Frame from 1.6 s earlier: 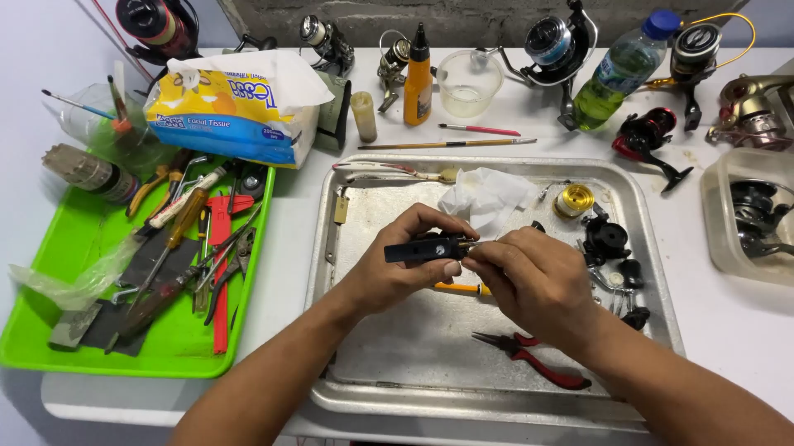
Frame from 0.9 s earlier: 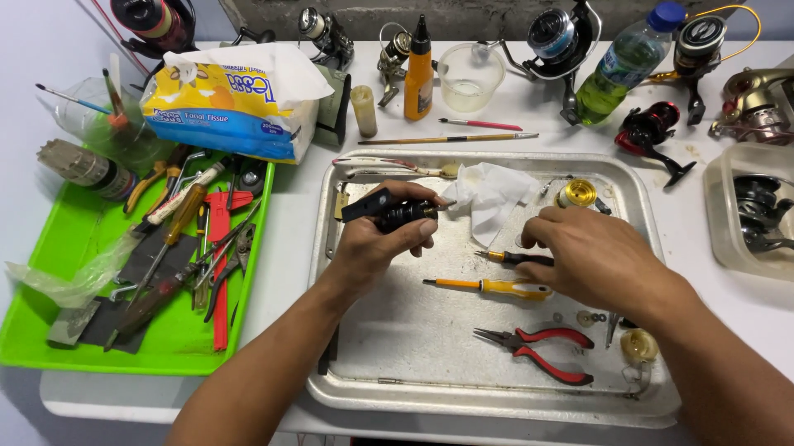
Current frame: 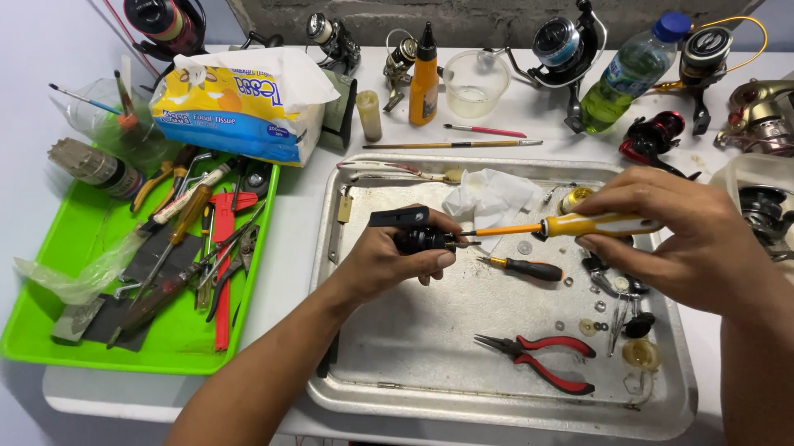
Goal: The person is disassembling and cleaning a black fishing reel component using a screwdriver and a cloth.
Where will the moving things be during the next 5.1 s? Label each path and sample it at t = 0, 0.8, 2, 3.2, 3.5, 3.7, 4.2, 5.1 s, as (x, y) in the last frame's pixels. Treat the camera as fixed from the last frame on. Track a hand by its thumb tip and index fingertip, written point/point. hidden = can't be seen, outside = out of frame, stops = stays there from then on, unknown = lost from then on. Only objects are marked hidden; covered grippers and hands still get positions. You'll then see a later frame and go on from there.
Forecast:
yellow-handled screwdriver: (567, 225) (561, 226) (555, 222) (552, 221) (551, 217) (553, 220) (549, 224) (564, 223)
right hand: (584, 248)/(576, 206) (580, 241)/(570, 212) (579, 238)/(569, 213) (613, 210)/(629, 249) (604, 225)/(598, 196) (611, 219)/(617, 240) (602, 218)/(590, 205) (609, 210)/(595, 199)

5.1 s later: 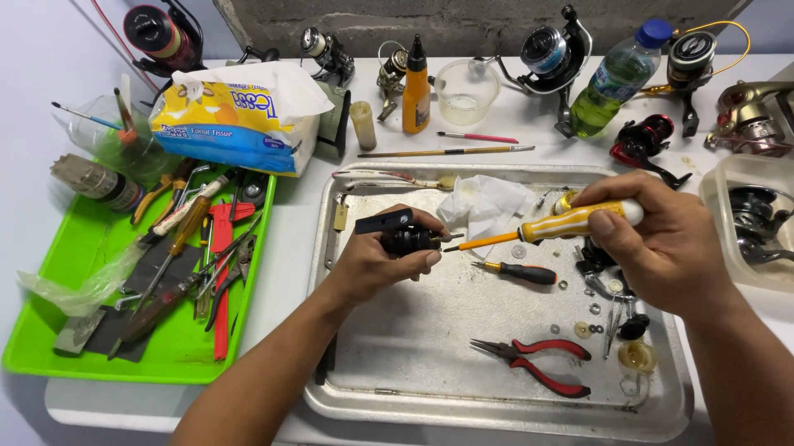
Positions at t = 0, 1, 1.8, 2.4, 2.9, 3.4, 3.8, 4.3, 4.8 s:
right hand: (596, 213)/(583, 203) (585, 224)/(587, 203) (592, 223)/(592, 202) (586, 215)/(615, 249) (591, 214)/(599, 250) (586, 215)/(572, 211) (570, 232)/(559, 223) (579, 233)/(572, 213) (581, 235)/(572, 218)

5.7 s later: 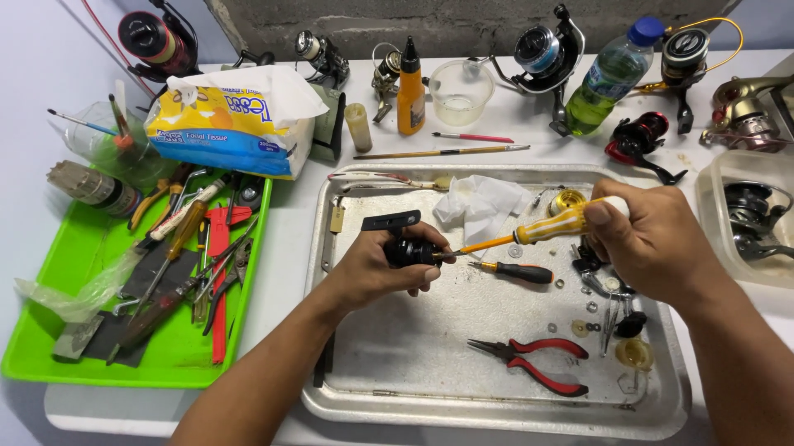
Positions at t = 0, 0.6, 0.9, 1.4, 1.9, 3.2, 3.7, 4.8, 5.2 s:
right hand: (592, 203)/(606, 244) (594, 227)/(592, 193) (594, 211)/(583, 226) (586, 225)/(581, 195) (581, 212)/(585, 228) (568, 217)/(568, 225) (576, 225)/(573, 200) (580, 238)/(576, 198) (586, 219)/(582, 209)

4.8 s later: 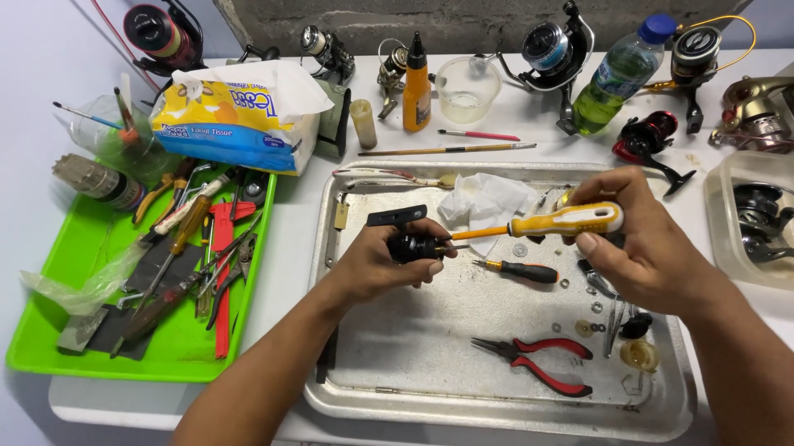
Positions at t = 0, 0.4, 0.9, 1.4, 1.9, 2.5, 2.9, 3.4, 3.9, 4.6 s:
black fishing reel body: (411, 245) (417, 250) (417, 251) (416, 252) (413, 254) (426, 270) (416, 255) stops
yellow-handled screwdriver: (533, 225) (534, 226) (532, 229) (533, 242) (530, 252) (536, 265) (554, 258) (542, 266) (537, 263) (537, 271)
left hand: (438, 269)/(448, 240) (443, 273)/(449, 245) (442, 275)/(449, 247) (440, 275)/(441, 252) (436, 277)/(438, 252) (448, 300)/(447, 276) (445, 278)/(447, 258) (446, 285)/(450, 265) (445, 285)/(444, 261) (446, 282)/(434, 256)
right hand: (586, 238)/(583, 197) (593, 219)/(588, 209) (585, 217)/(580, 208) (545, 254)/(530, 232) (529, 262)/(520, 242) (541, 281)/(522, 257) (559, 277)/(546, 246) (545, 283)/(526, 251) (544, 269)/(532, 248) (534, 285)/(522, 271)

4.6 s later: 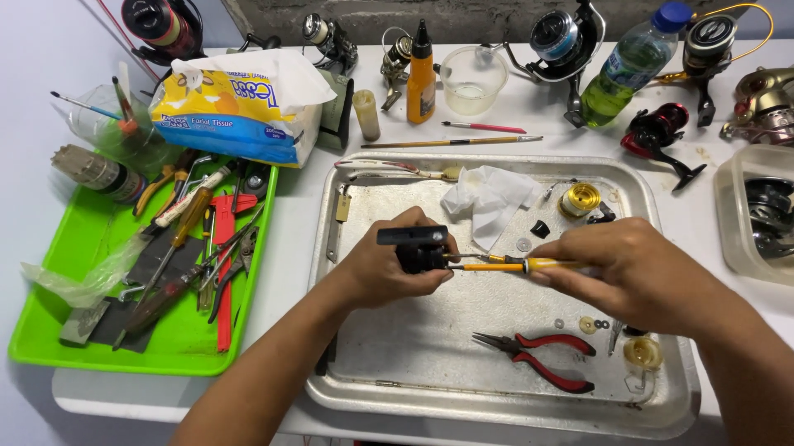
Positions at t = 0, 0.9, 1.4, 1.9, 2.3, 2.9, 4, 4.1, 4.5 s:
yellow-handled screwdriver: (541, 265) (530, 262) (534, 265) (540, 270) (548, 257) (548, 257) (529, 262) (529, 263) (521, 264)
left hand: (448, 276)/(436, 250) (445, 270)/(440, 248) (445, 272)/(444, 249) (449, 276)/(440, 254) (446, 259)/(450, 241) (444, 275)/(441, 248) (443, 277)/(428, 248) (443, 276)/(429, 250) (441, 276)/(430, 254)
right hand: (538, 279)/(526, 265) (523, 272)/(525, 265) (517, 280)/(529, 267) (522, 290)/(537, 275) (533, 280)/(540, 255) (536, 266)/(540, 251) (550, 259)/(533, 254) (543, 262)/(528, 258) (521, 265)/(531, 261)

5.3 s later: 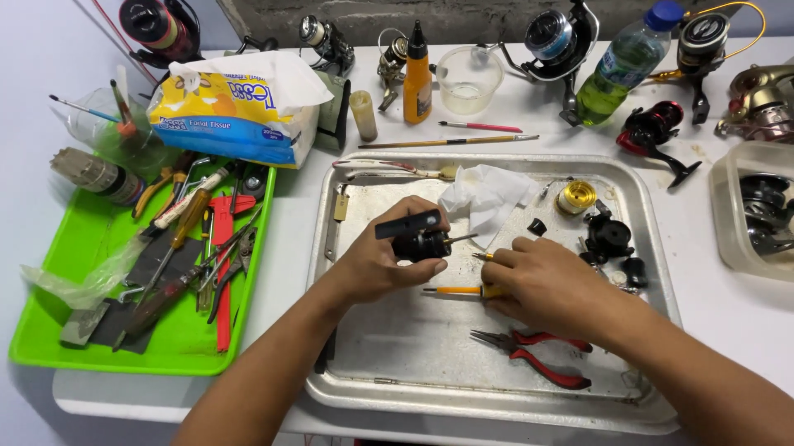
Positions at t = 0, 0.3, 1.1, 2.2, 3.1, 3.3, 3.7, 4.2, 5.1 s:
black fishing reel body: (418, 240) (443, 258) (446, 266) (448, 267) (448, 269) (446, 267) (446, 267) (445, 263) (451, 269)
left hand: (446, 266)/(437, 235) (464, 286)/(462, 247) (461, 292)/(466, 255) (466, 292)/(470, 259) (468, 293)/(469, 264) (463, 287)/(467, 258) stops
right hand: (493, 303)/(489, 282) (486, 281)/(487, 265) (472, 283)/(481, 279) (476, 279)/(483, 277) (481, 283)/(488, 290) (478, 279)/(486, 280) (475, 281)/(482, 277) (478, 274)/(486, 277) (481, 283)/(484, 294)

